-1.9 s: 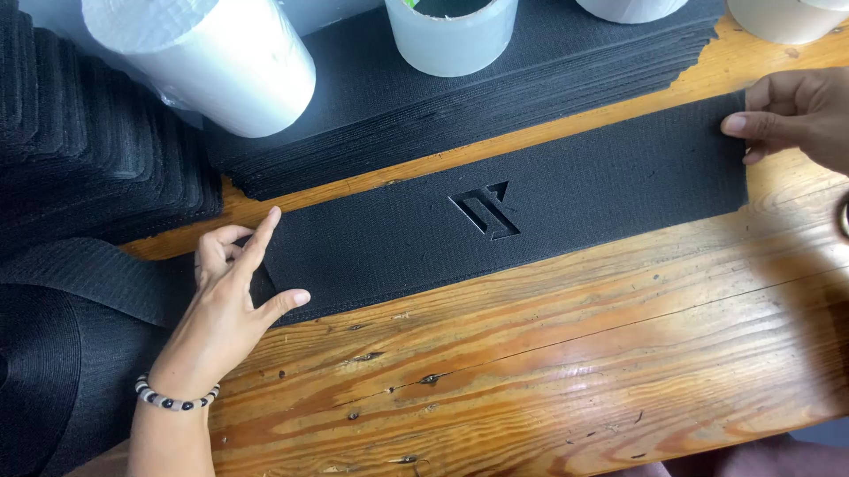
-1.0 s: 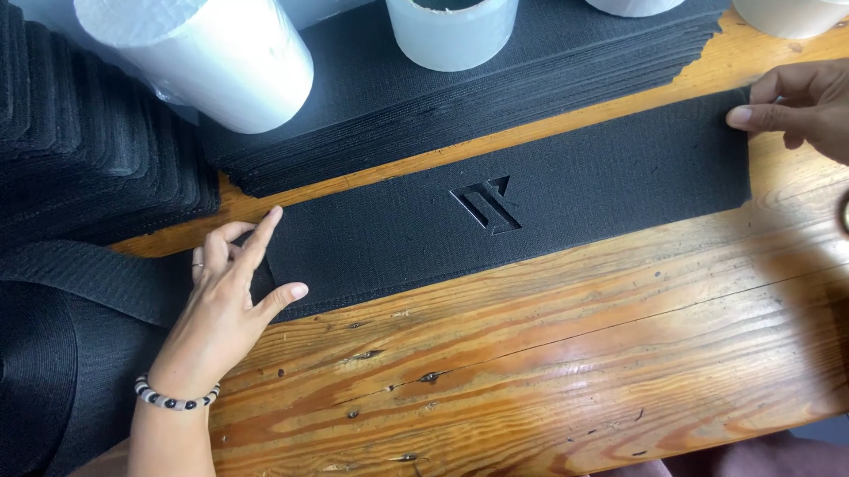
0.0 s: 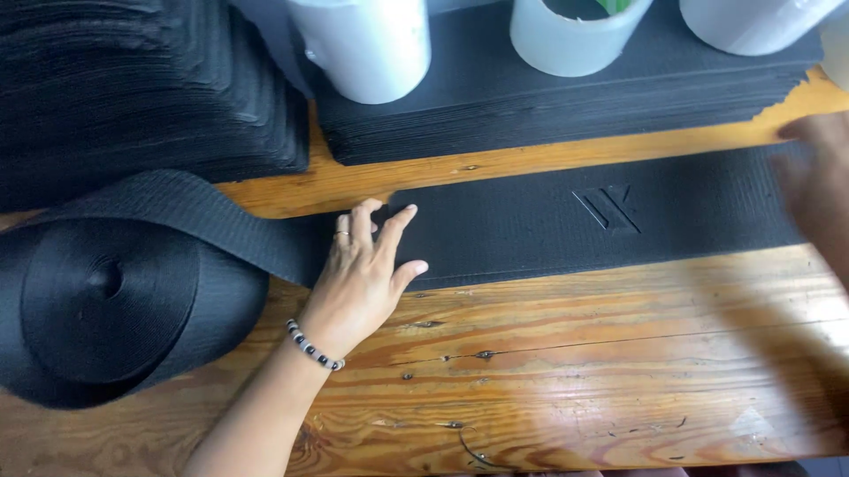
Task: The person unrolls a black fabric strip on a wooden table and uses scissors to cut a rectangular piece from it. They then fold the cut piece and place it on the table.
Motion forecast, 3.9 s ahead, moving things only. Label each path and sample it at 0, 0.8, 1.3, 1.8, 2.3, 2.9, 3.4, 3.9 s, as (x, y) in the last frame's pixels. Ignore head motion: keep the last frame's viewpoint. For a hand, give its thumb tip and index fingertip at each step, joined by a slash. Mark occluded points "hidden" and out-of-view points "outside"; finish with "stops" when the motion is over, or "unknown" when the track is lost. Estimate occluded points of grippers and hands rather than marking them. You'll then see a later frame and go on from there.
black fabric strip with embossed logo: (610, 212) (610, 224) (610, 228) (615, 231) (618, 233) (617, 234) (624, 229) (620, 227)
roll of black fabric webbing: (109, 281) (38, 305) (38, 305) (38, 305) (38, 305) (38, 305) (97, 285) (87, 289)
left hand: (424, 261)/(411, 208) (392, 285)/(398, 192) (391, 285)/(390, 181) (385, 278)/(391, 179) (280, 335)/(232, 212) (338, 300)/(328, 235) (379, 218)/(382, 191) (380, 199)/(387, 205)

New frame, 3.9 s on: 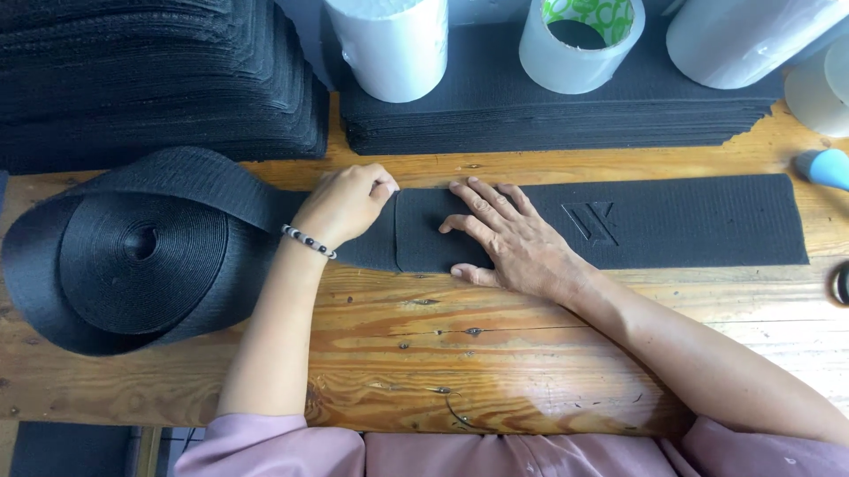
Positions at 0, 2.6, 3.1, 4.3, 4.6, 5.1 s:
black fabric strip with embossed logo: (597, 224) (594, 239) (568, 233) (536, 224) stops
clear tape roll with green core: hidden outside (732, 191) stops
small light blue brush: (825, 167) outside (844, 206) (834, 155) (831, 155) outside
left hand: (389, 187)/(394, 194) (402, 206)/(390, 207) (378, 200)/(367, 199) (352, 195)/(341, 192) stops
right hand: (452, 273)/(450, 223) outside (822, 236)/(822, 212) (794, 192)/(827, 183) (813, 178)/(833, 172) (734, 204)/(720, 179)

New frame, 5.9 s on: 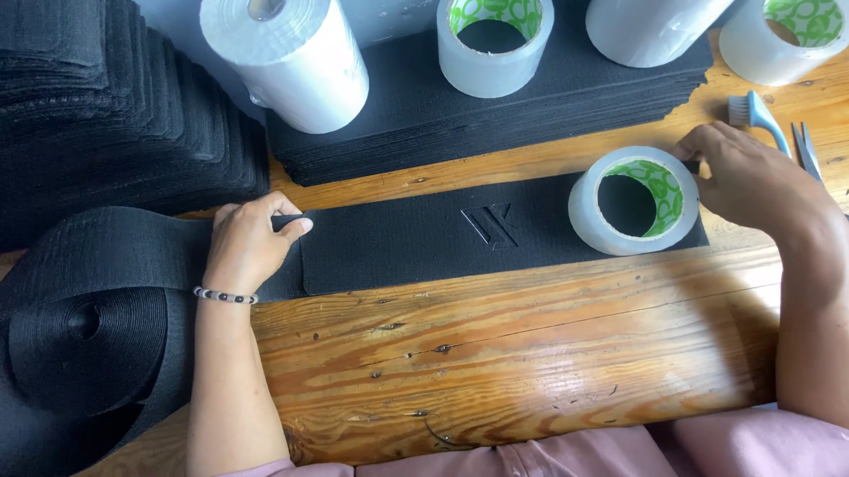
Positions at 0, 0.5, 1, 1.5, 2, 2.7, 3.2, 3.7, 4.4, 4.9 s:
black fabric strip with embossed logo: (499, 228) (501, 222) (502, 221) (503, 222) (508, 222) (510, 225) (521, 220) (594, 202) (635, 198) (635, 194)
roll of black fabric webbing: (82, 322) (85, 321) (87, 321) (86, 320) (86, 322) (86, 322) (86, 322) (100, 322) (118, 314) (118, 313)
clear tape roll with green core: (633, 200) (633, 200) (633, 200) (633, 200) (633, 200) (633, 200) (669, 189) (735, 164) (769, 159) (769, 159)
small light blue brush: (764, 119) (764, 119) (764, 119) (764, 119) (764, 119) (774, 119) (695, 218) (770, 175) (768, 98) (730, 47)
left hand: (307, 226)/(294, 223) (305, 225)/(293, 225) (306, 225)/(297, 225) (310, 226)/(299, 225) (315, 224)/(304, 224) (316, 223)/(305, 224) (330, 221)/(319, 221) (397, 220)/(387, 217) (430, 215)/(421, 213) (430, 214)/(420, 211)
right hand: (696, 178)/(682, 161) (699, 152)/(699, 135) (695, 154)/(696, 133) (695, 153)/(680, 137) (702, 160)/(690, 149) (771, 140)/(797, 138) (679, 227)/(671, 187) (765, 181)/(767, 161) (805, 111)/(797, 96) (719, 76)/(747, 41)

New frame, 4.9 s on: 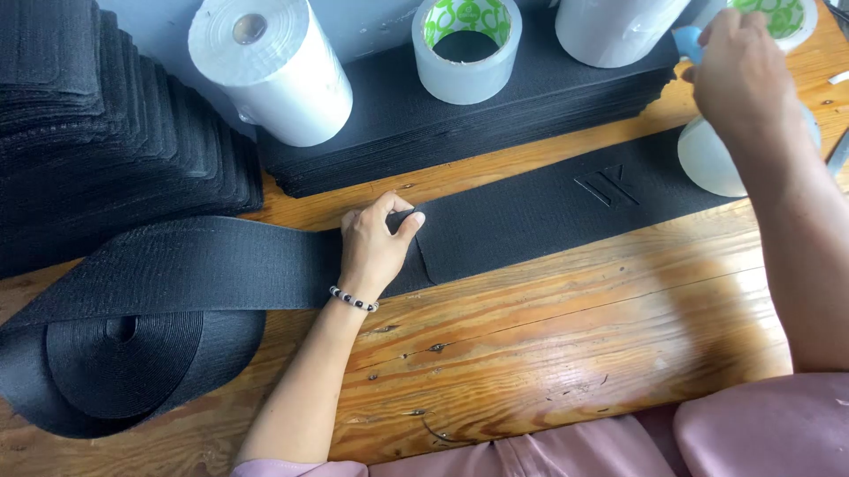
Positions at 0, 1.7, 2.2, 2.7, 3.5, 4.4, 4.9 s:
black fabric strip with embossed logo: (613, 188) (611, 196) (623, 194) (601, 197) (592, 199) (589, 200) (594, 194)
small light blue brush: (690, 44) (656, 108) stops
black-handled scissors: (837, 156) hidden (559, 168) (457, 186) (452, 188) (447, 190) (454, 185)

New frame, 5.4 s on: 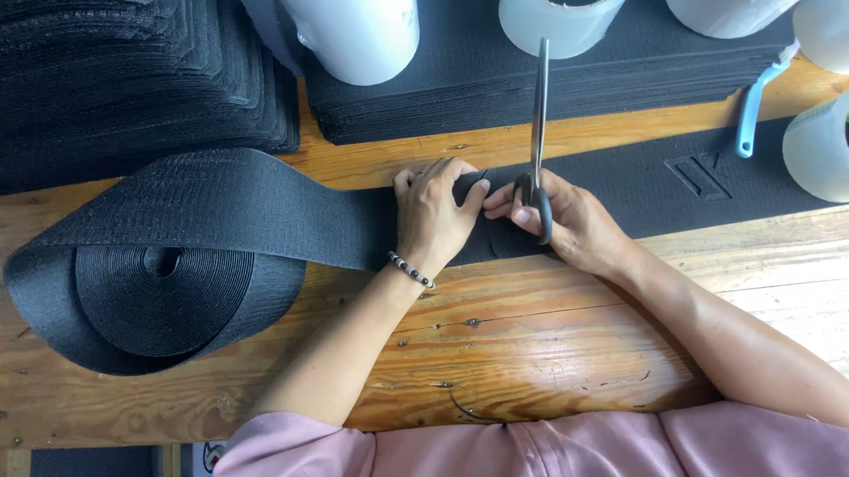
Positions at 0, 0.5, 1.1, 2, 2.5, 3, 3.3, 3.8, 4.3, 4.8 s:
black-handled scissors: (536, 159) (555, 146) (552, 145) (549, 145) (577, 142) (567, 143) (563, 148) (551, 151) (542, 154) (549, 136)
left hand: (482, 188)/(472, 178) (493, 178)/(484, 175) (496, 180)/(489, 172) (496, 176)/(489, 171) (494, 172)/(492, 168) (498, 172)/(491, 167) (497, 172)/(492, 168) (496, 173)/(492, 167) (495, 174)/(502, 152) (494, 176)/(503, 151)
right hand: (512, 210)/(516, 215) (526, 195)/(529, 201) (522, 195)/(525, 202) (517, 195)/(522, 202) (531, 194)/(531, 187) (523, 193)/(528, 189) (526, 197)/(531, 196) (523, 205)/(526, 212) (528, 201)/(524, 216) (525, 182)/(519, 198)

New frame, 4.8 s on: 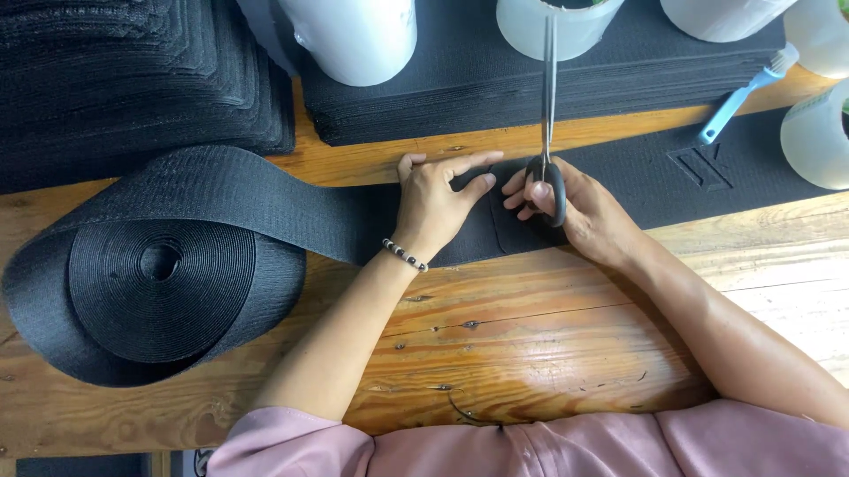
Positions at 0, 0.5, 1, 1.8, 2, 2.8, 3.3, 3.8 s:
black-handled scissors: (547, 138) (545, 136) (543, 142) (579, 338) (571, 351) (538, 325) (525, 300) (523, 298)
left hand: (492, 178)/(500, 153) (490, 177)/(500, 161) (496, 179)/(494, 164) (496, 175)/(499, 174) (497, 175)/(500, 172) (496, 174)/(499, 178) stops
right hand: (523, 184)/(517, 200) (521, 177)/(517, 196) (518, 182)/(516, 200) (599, 364)/(592, 402) (595, 379)/(589, 428) (563, 348)/(538, 392) (551, 325)/(531, 369) (547, 323)/(524, 367)

